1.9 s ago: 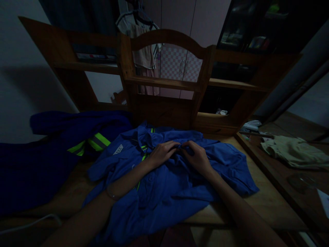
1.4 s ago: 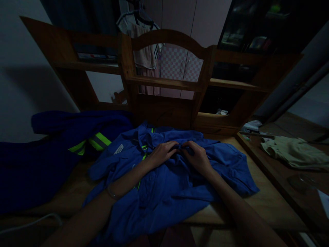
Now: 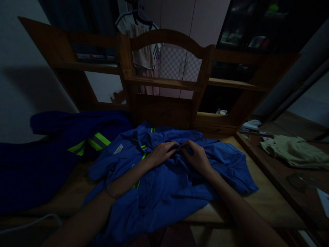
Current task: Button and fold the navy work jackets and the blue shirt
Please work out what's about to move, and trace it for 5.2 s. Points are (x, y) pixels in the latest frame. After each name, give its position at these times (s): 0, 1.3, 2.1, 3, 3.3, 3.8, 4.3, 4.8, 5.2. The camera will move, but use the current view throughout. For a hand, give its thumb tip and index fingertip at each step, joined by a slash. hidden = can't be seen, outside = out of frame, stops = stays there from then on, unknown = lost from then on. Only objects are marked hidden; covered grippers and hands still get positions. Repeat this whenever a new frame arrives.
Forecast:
right hand: (184, 149)/(182, 147) (185, 149)/(181, 143) (184, 149)/(182, 141) (184, 149)/(181, 142) (184, 148)/(182, 141) (184, 148)/(183, 140) (184, 148)/(182, 141) stops

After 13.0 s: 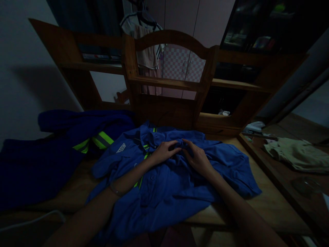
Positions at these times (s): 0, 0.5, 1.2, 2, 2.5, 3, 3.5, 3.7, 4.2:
left hand: (181, 149)/(180, 147) (181, 149)/(181, 145) (181, 149)/(181, 145) (181, 148)/(181, 148) (181, 149)/(182, 147) (182, 150)/(180, 148) (182, 151)/(183, 147) (183, 153)/(183, 146) (179, 164)/(178, 134)
right hand: (185, 151)/(182, 140) (185, 151)/(182, 141) (185, 151)/(181, 141) (185, 151)/(181, 142) (185, 151)/(182, 142) (183, 155)/(185, 144) (184, 154)/(187, 151) (185, 151)/(186, 150) (224, 132)/(221, 135)

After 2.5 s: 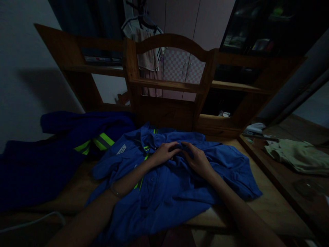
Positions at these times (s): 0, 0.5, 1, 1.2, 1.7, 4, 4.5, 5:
left hand: (181, 150)/(182, 149) (182, 151)/(180, 150) (182, 152)/(183, 148) (183, 154)/(183, 147) (179, 166)/(179, 136) unknown
right hand: (185, 152)/(182, 143) (183, 157)/(185, 145) (184, 155)/(187, 152) (185, 153)/(186, 151) (224, 133)/(221, 137) unknown

